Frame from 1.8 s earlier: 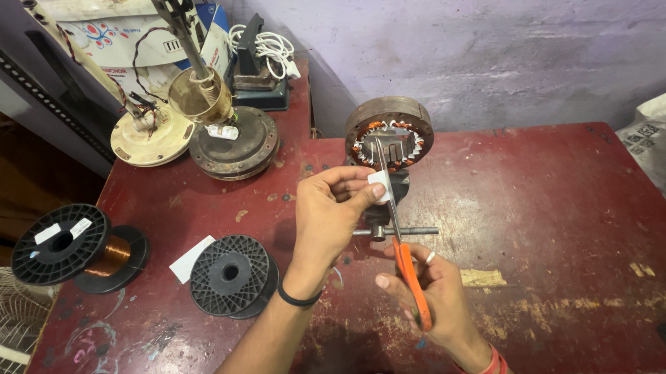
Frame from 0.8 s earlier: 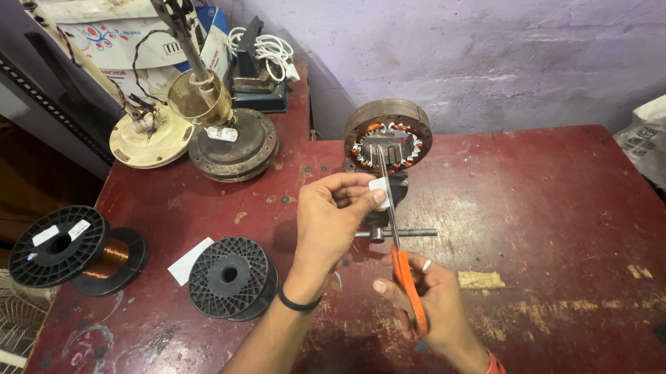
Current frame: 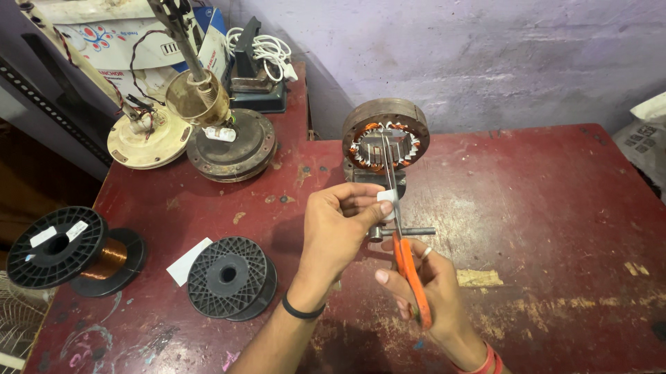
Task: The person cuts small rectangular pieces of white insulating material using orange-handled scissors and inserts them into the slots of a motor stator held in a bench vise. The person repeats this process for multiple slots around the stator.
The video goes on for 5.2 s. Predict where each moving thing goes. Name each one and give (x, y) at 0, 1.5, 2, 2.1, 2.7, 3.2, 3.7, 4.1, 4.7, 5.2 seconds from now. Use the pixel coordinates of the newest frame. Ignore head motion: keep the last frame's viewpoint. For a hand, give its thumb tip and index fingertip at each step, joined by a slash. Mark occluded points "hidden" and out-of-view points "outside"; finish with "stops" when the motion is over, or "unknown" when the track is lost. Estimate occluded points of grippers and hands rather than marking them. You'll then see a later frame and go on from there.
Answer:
orange-handled scissors: (400, 235) (418, 236) (400, 241) (401, 242) (403, 244) (400, 246) (399, 247) (398, 250) (484, 232) (470, 244)
small white insulation piece: (387, 202) (375, 201) (379, 201) (378, 202) (379, 205) (378, 203) (378, 203) (378, 204) (361, 201) (374, 208)
left hand: (388, 208)/(386, 194) (374, 205)/(373, 186) (377, 208)/(375, 197) (374, 210)/(372, 197) (379, 208)/(374, 201) (375, 207)/(378, 198) (376, 205)/(377, 198) (374, 207)/(375, 200) (352, 202)/(356, 190) (366, 207)/(364, 194)
right hand: (380, 274)/(381, 251) (393, 272)/(402, 244) (378, 277)/(394, 235) (381, 280)/(397, 239) (383, 282)/(396, 242) (379, 280)/(390, 251) (379, 281)/(388, 256) (380, 282)/(389, 259) (476, 262)/(501, 242) (465, 257)/(474, 249)

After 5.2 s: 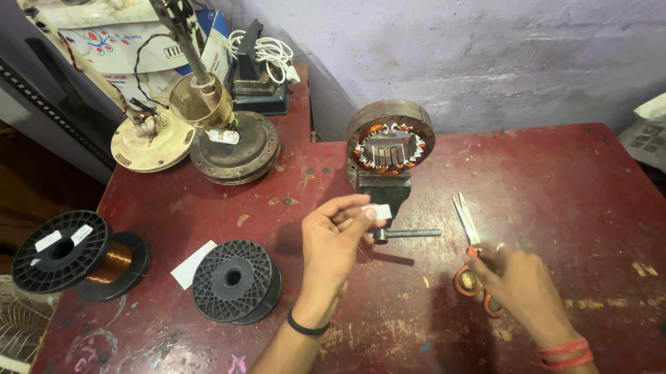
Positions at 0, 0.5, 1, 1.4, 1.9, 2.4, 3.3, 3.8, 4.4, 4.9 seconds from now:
orange-handled scissors: (476, 248) (462, 228) stops
small white insulation piece: (379, 212) (408, 227) (420, 223) (424, 222) (384, 209) (400, 175) (397, 156) stops
left hand: (371, 211)/(368, 198) (399, 227)/(396, 214) (418, 229)/(419, 213) (414, 224)/(412, 218) (374, 197)/(374, 199) (357, 169)/(355, 151) (301, 152)/(297, 150) stops
right hand: (470, 261)/(480, 252) (407, 239)/(409, 216) (423, 229)/(427, 217) (423, 231)/(424, 217) (386, 204)/(387, 202) (405, 183)/(410, 178) (397, 162)/(403, 159) stops

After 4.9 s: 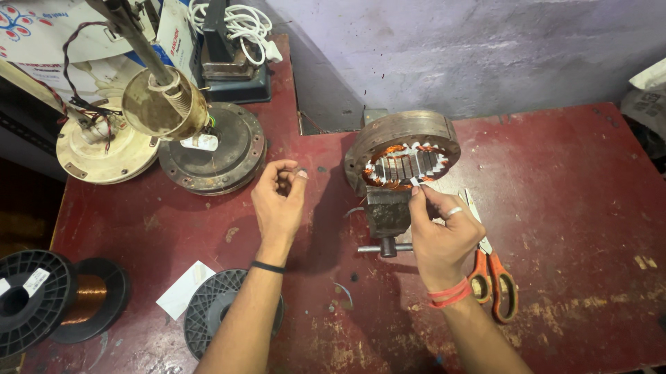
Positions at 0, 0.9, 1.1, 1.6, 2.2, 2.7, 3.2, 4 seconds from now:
left hand: (302, 173)/(296, 167) (303, 173)/(298, 167) (303, 173)/(298, 167) (303, 175)/(299, 168) (305, 175)/(300, 168) (303, 174)/(298, 167) (316, 178)/(309, 166) (394, 179)/(361, 126)
right hand: (418, 191)/(423, 186) (415, 194)/(420, 183) (419, 193)/(423, 183) (418, 190)/(422, 184) (410, 194)/(411, 187) (412, 191)/(415, 184) (413, 188)/(412, 189) (406, 184)/(410, 178)

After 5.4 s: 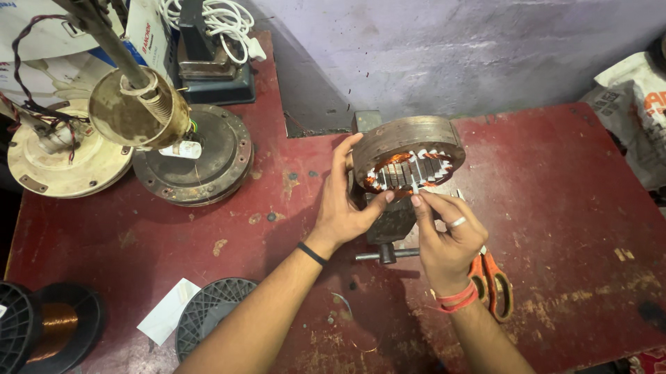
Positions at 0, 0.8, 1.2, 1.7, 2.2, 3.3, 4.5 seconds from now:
left hand: (392, 194)/(360, 133) (396, 199)/(368, 135) (395, 198)/(372, 139) (396, 197)/(370, 137) (396, 197)/(372, 139) (395, 200)/(381, 150) (334, 216)/(332, 150)
right hand: (415, 199)/(423, 190) (411, 191)/(438, 138) (415, 195)/(431, 142) (420, 198)/(432, 141) (413, 189)/(435, 144) (411, 190)/(420, 151) (459, 236)/(483, 177)

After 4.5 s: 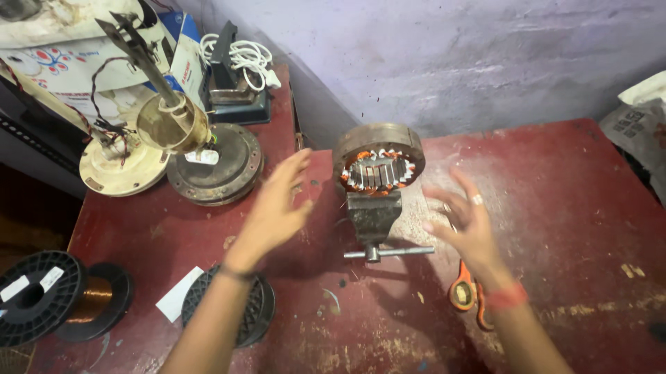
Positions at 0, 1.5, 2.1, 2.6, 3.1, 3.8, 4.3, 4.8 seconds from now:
orange-handled scissors: (465, 272) (465, 272) (465, 272) (465, 272) (465, 272) (464, 263) (454, 273) (377, 275)
small white insulation piece: hidden (166, 251) (264, 203) (339, 220) (351, 216) (343, 212) (343, 208) (350, 220)
larger white insulation strip: (179, 294) (184, 275) (175, 288) stops
left hand: (311, 204)/(307, 150) (172, 256)/(152, 232) (247, 226)/(263, 202) (337, 225)/(346, 217) (344, 218)/(348, 208) (342, 213)/(340, 207) (340, 212)/(343, 198) (350, 227)/(352, 215)
right hand: (427, 228)/(449, 176) (439, 291)/(439, 273) (410, 285)/(406, 263) (353, 230)/(348, 216) (378, 224)/(375, 213) (469, 295)/(488, 263) (432, 335)/(434, 270) (357, 325)/(370, 266)

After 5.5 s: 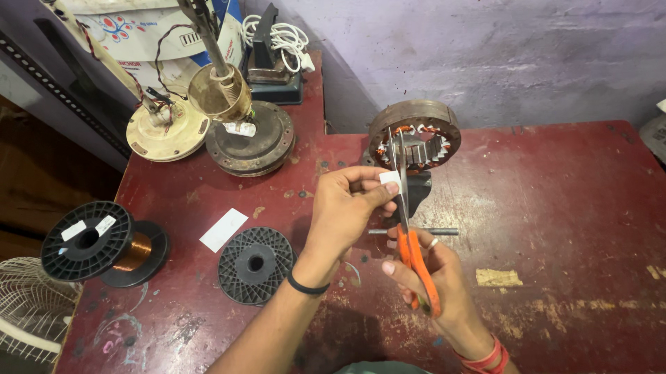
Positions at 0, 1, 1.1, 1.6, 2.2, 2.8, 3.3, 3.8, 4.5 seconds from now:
orange-handled scissors: (406, 228) (405, 232) (404, 233) (399, 235) (395, 237) (402, 227) stops
small white insulation piece: (390, 182) (385, 183) (385, 183) (379, 185) (374, 187) (375, 191) (372, 188) stops
left hand: (393, 186)/(393, 176) (389, 188)/(389, 178) (389, 188)/(389, 180) (383, 189)/(385, 182) (378, 191)/(379, 185) (377, 195)/(378, 190) (368, 188)/(368, 187) (368, 189)/(359, 191) (371, 185)/(375, 180)
right hand: (386, 266)/(390, 237) (384, 271)/(390, 247) (384, 270)/(389, 247) (380, 272)/(386, 253) (377, 273)/(383, 257) (382, 262)/(387, 244) (379, 270)/(387, 241) (380, 269)/(393, 233) (381, 266)/(393, 229)

